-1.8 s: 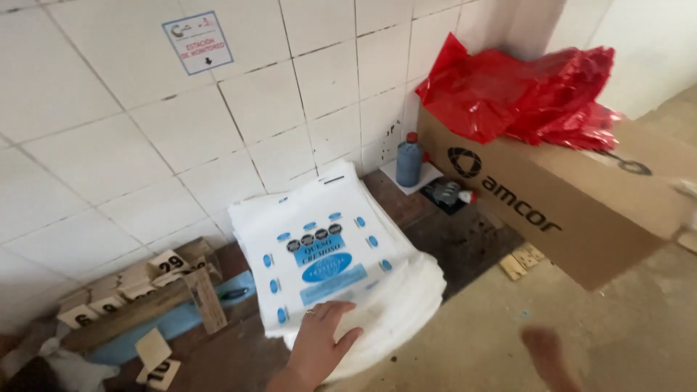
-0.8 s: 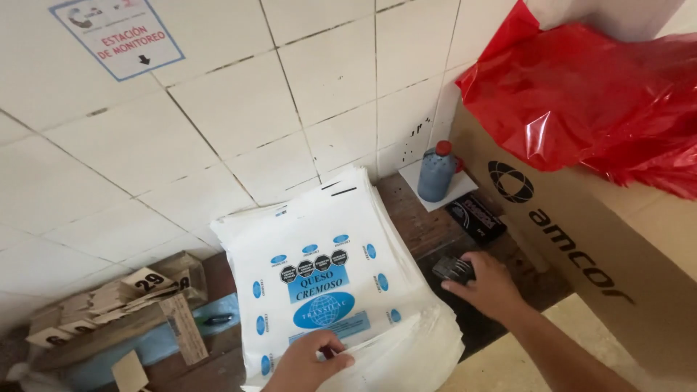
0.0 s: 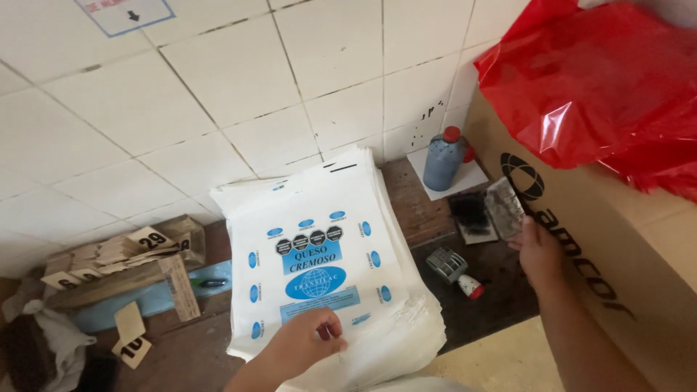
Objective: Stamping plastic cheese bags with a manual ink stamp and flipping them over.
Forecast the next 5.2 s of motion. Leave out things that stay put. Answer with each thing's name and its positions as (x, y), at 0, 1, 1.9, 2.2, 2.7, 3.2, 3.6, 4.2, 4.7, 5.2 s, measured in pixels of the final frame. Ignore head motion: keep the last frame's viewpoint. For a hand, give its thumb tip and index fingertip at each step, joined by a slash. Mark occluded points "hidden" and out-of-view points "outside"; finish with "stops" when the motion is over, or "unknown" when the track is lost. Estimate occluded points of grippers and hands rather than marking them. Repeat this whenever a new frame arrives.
ink stamp with red and white handle: (454, 271) (448, 258) (458, 260) (456, 261) (457, 262) (455, 261) (456, 264) (466, 269) (454, 258) (472, 293)
left hand: (347, 341)/(337, 338) (328, 329)/(324, 318) (188, 306)/(172, 297) (186, 312)/(174, 301) (186, 315)/(176, 304) (187, 315)/(176, 304) (187, 312)/(177, 302) (203, 285)/(187, 279) (365, 285)/(366, 268) (370, 262)/(371, 243)
right hand: (527, 221)/(519, 222) (434, 269)/(441, 246) (444, 268)/(451, 245) (442, 268)/(450, 243) (443, 267)/(450, 241) (442, 268)/(452, 238) (444, 278)/(458, 256) (442, 278)/(472, 246) (435, 276)/(456, 240) (441, 177)/(481, 134)

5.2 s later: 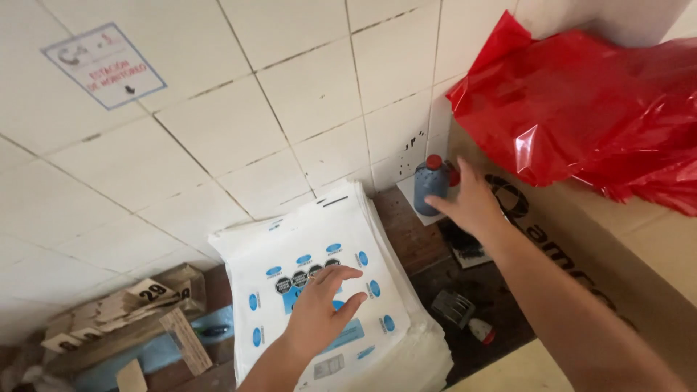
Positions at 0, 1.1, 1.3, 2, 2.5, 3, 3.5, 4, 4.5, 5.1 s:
blue ink bottle: (430, 188) (425, 253) (427, 270) (432, 258) (437, 265) (435, 277) (437, 270) stops
red bottle cap with applicator stick: (433, 162) (452, 223) (454, 230) (461, 233) (470, 240) (464, 250) (463, 249) (522, 217) (536, 221) (556, 213)
left hand: (361, 294)/(362, 275) (457, 277)/(426, 220) (459, 292)/(437, 230) (455, 291)/(427, 231) (458, 303)/(432, 240) (461, 316)/(439, 255) (458, 312)/(431, 251) (447, 307)/(424, 248) (447, 306)/(421, 248) (443, 305)/(417, 249)
right hand: (423, 205)/(456, 161) (438, 225)/(450, 222) (444, 231)/(453, 234) (450, 245)/(466, 243) (455, 252)/(458, 243) (472, 273)/(445, 246) (469, 261)/(450, 247) (526, 240)/(505, 214) (543, 243)/(516, 209) (563, 235)/(538, 202)

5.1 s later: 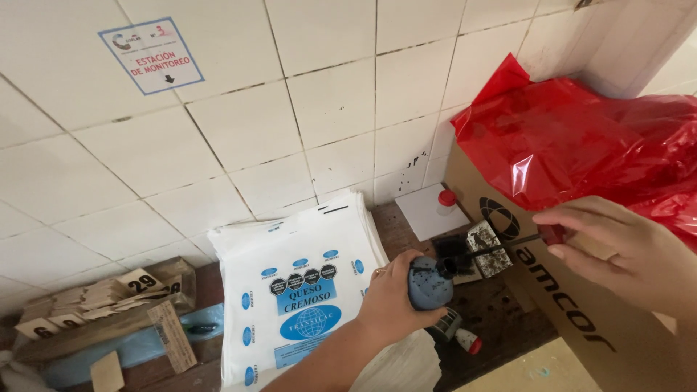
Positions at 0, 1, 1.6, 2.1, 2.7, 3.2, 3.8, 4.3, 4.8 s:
blue ink bottle: (428, 285) (424, 283) (423, 283) (421, 281) (421, 281) (420, 283) (420, 283) (419, 283) (398, 284)
red bottle cap with applicator stick: (551, 232) (525, 235) (520, 240) (530, 236) (521, 240) (524, 234) (529, 232) (524, 236) (533, 219)
left hand: (444, 312)/(421, 257) (439, 308)/(416, 257) (437, 307)/(413, 257) (438, 308)/(411, 256) (437, 307)/(411, 255) (436, 307)/(411, 256) (437, 307)/(411, 256) (436, 308)/(409, 255) (420, 307)/(393, 261)
right hand: (560, 250)/(539, 219) (531, 255)/(511, 227) (525, 261)/(504, 230) (533, 255)/(516, 226) (528, 258)/(508, 227) (529, 256)/(508, 221) (532, 251)/(514, 219) (525, 255)/(507, 224) (529, 237)/(523, 212)

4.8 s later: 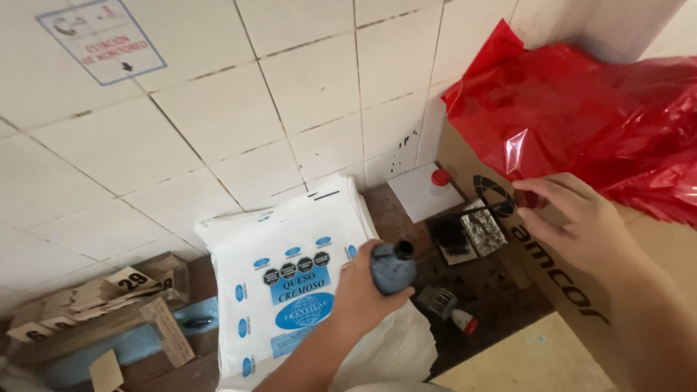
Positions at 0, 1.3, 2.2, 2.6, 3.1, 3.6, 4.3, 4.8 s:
blue ink bottle: (390, 270) (309, 280) (317, 279) (330, 282) (361, 286) (377, 291) (380, 296) (381, 297)
red bottle cap with applicator stick: (527, 198) (479, 207) (471, 213) (480, 204) (450, 250) (402, 275) (415, 284) (415, 288)
left hand: (412, 292)/(384, 247) (338, 280)/(290, 258) (348, 284)/(301, 257) (360, 291)/(316, 257) (381, 304)/(348, 261) (395, 307)/(366, 263) (389, 312)/(379, 270) (393, 316)/(380, 272)
right hand: (522, 217)/(517, 191) (475, 215)/(472, 196) (472, 222)/(467, 202) (479, 217)/(474, 196) (450, 263)/(441, 236) (410, 285)/(389, 268) (404, 273)/(427, 292) (412, 307)/(409, 283)

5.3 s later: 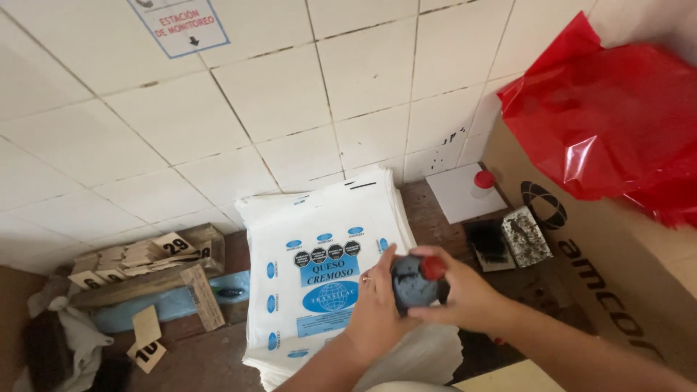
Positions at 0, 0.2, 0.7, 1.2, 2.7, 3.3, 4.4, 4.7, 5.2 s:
ink stamp with red and white handle: (478, 316) (478, 316) (478, 316) (476, 313) (489, 222) (487, 225) (499, 242) (492, 243) (374, 301)
blue ink bottle: (414, 285) (427, 239) (432, 205) stops
red bottle cap with applicator stick: (433, 267) (435, 211) (438, 183) stops
left hand: (425, 307)/(390, 250) (406, 309)/(372, 248) (340, 352)/(329, 325) (343, 373)/(340, 361) (352, 373)/(344, 362) (354, 375)/(345, 363) (352, 373)/(344, 361) (351, 373)/(346, 354) (353, 372)/(363, 350)
right hand: (410, 317)/(408, 255) (415, 257)/(425, 215) (431, 227)/(467, 182) (486, 348)/(498, 331) (487, 222)/(500, 207) (482, 222)/(498, 204) (498, 244)/(517, 225) (491, 242)/(515, 227) (370, 317)/(380, 290)

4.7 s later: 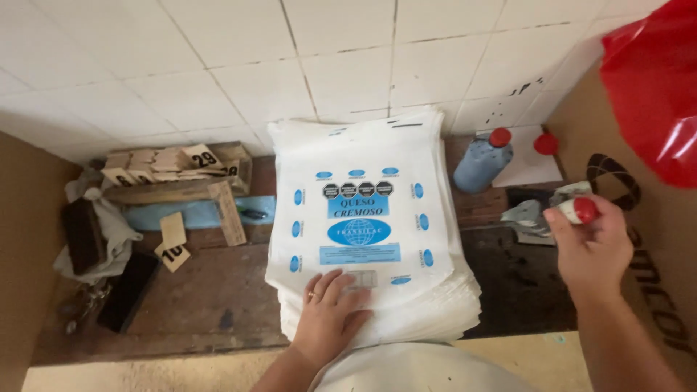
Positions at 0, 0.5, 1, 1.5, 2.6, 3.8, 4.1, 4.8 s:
ink stamp with red and white handle: (550, 213) (405, 249) (390, 254) (448, 237) (406, 254) (488, 256) (402, 252) (550, 193)
white and blue plastic cheese bag: hidden hidden hidden hidden (383, 272) (384, 263) (369, 228) (375, 228)
left hand: (367, 311)/(365, 294) (369, 311)/(382, 293) (370, 310)/(382, 292) (369, 311)/(374, 290) (338, 275)/(337, 261) (357, 280)/(352, 281) (331, 272)/(329, 266) (337, 287)/(362, 279)
right hand: (547, 212)/(578, 200) (397, 264)/(412, 240) (381, 267)/(395, 244) (447, 243)/(466, 221) (400, 264)/(414, 239) (500, 257)/(515, 237) (393, 262)/(406, 238) (550, 193)/(575, 172)

